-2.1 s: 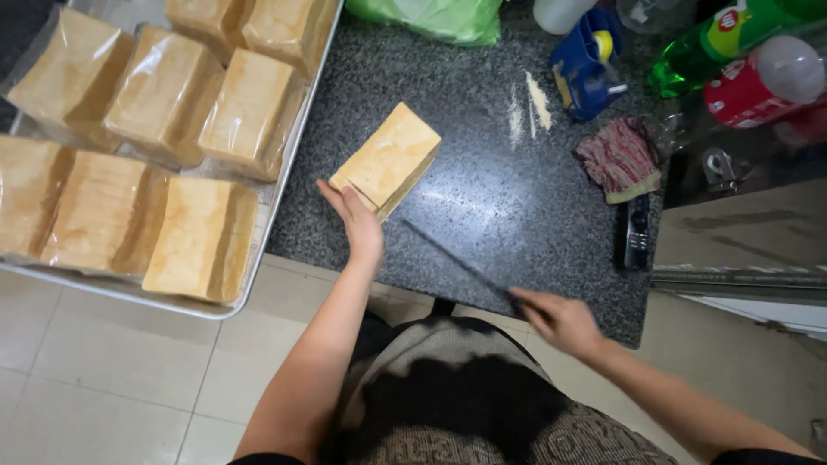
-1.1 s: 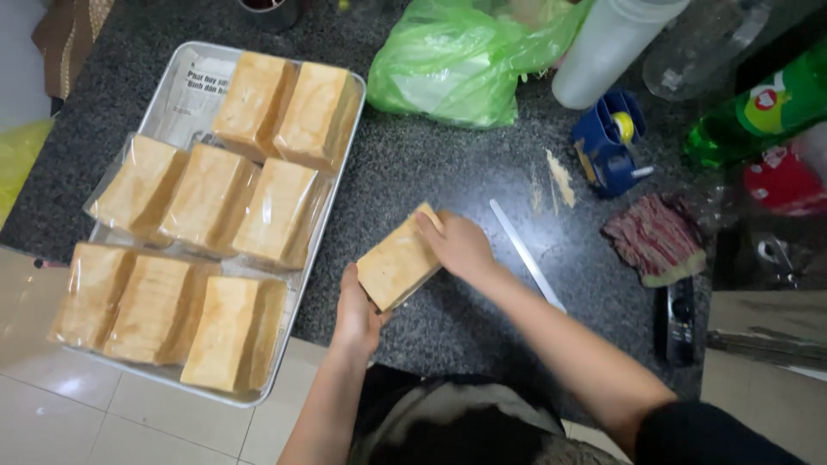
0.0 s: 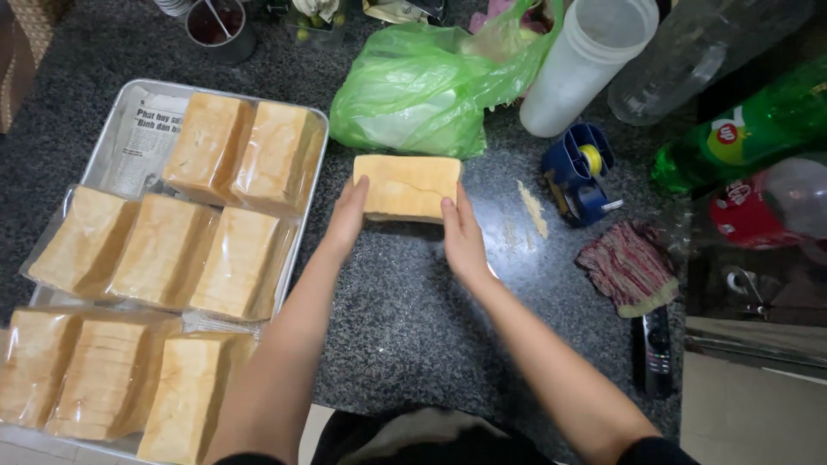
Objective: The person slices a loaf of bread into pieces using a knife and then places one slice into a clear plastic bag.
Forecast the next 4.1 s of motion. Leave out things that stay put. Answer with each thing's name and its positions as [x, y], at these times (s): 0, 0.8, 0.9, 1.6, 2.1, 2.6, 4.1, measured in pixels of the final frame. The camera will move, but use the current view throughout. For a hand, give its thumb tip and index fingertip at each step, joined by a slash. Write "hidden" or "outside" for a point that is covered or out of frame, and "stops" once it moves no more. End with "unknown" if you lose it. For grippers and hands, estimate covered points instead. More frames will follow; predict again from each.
sliced loaf of bread: [407, 189] [321, 363] [295, 372] [256, 417] [259, 413] [270, 401] [335, 363]
long bread knife: hidden [519, 337] [520, 337] [493, 370] [446, 430] [501, 329] [538, 284]
left hand: [363, 179]/[367, 177] [309, 381]/[338, 355] [289, 392]/[320, 365] [256, 442]/[295, 397] [264, 436]/[296, 395] [268, 426]/[304, 388] [334, 381]/[362, 356]
right hand: [448, 200]/[454, 178] [527, 368]/[537, 348] [531, 372]/[538, 354] [504, 382]/[504, 368] [457, 428]/[455, 419] [510, 341]/[506, 328] [537, 302]/[540, 295]

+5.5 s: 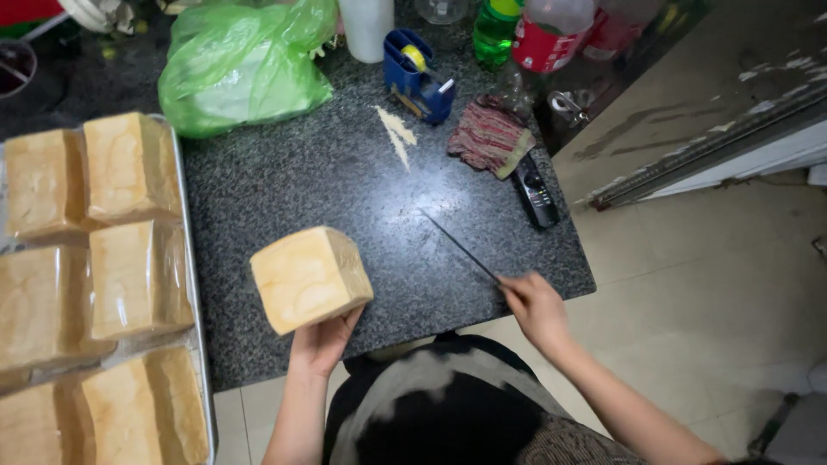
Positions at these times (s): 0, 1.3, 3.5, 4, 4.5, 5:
sliced loaf of bread: [310, 279] [327, 235] [293, 263] stops
long bread knife: [488, 271] [400, 321] stops
clear plastic bag: hidden hidden [92, 53] [125, 412] [260, 417] [259, 406]
left hand: [311, 291]/[330, 272] [292, 235]/[301, 236] outside outside outside/[63, 455] [199, 433]/[198, 420]
right hand: [506, 291]/[502, 279] [335, 227]/[336, 199] [337, 177]/[336, 149] [152, 276]/[132, 273] [215, 419]/[182, 414] [286, 350]/[280, 331]

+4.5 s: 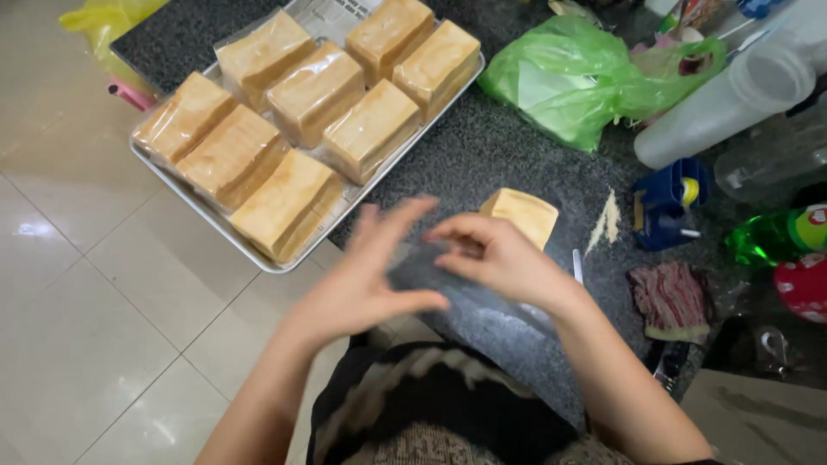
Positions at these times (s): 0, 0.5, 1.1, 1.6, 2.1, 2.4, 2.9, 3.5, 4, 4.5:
clear plastic bag: [465, 297] [463, 290] [522, 296] [570, 295] [644, 167] [571, 130] [546, 197] [544, 211] [552, 216] [538, 227]
left hand: [436, 292]/[413, 194] [438, 263]/[437, 255] [508, 263]/[523, 241] [524, 312]/[502, 300] [575, 58]/[610, 75] [503, 160]/[523, 147] [485, 216]/[491, 222] [477, 242]/[478, 234] [491, 215]/[497, 223] [481, 220]/[482, 218]
right hand: [442, 266]/[429, 241] [506, 279]/[508, 264] [540, 255]/[535, 241] [645, 245]/[644, 268] outside/[796, 178] [610, 202]/[604, 192] [569, 255]/[558, 245] [544, 267]/[541, 254] [558, 244]/[544, 232] [535, 245]/[529, 241]

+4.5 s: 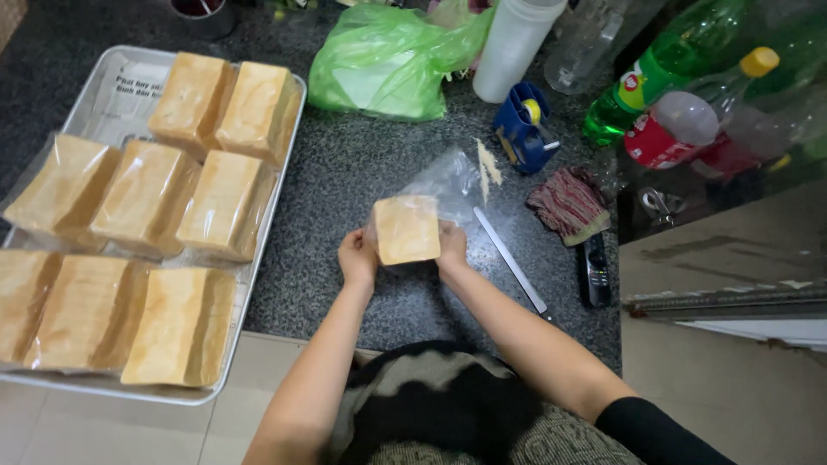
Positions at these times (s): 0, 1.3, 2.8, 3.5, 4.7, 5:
sliced loaf of bread: [407, 230] [417, 232] [402, 203] [435, 256] [411, 266] [411, 266]
clear plastic bag: [424, 209] [409, 237] [385, 180] [425, 237] [411, 252] [411, 252]
left hand: [370, 231]/[371, 228] [397, 197]/[385, 148] [404, 280]/[385, 236] [376, 175]/[364, 200] [378, 246]/[387, 231] [371, 315]/[351, 237]
right hand: [430, 226]/[424, 224] [442, 223]/[446, 222] [427, 267]/[431, 228] [485, 239]/[495, 246] [489, 201]/[497, 206] [462, 308]/[473, 247]

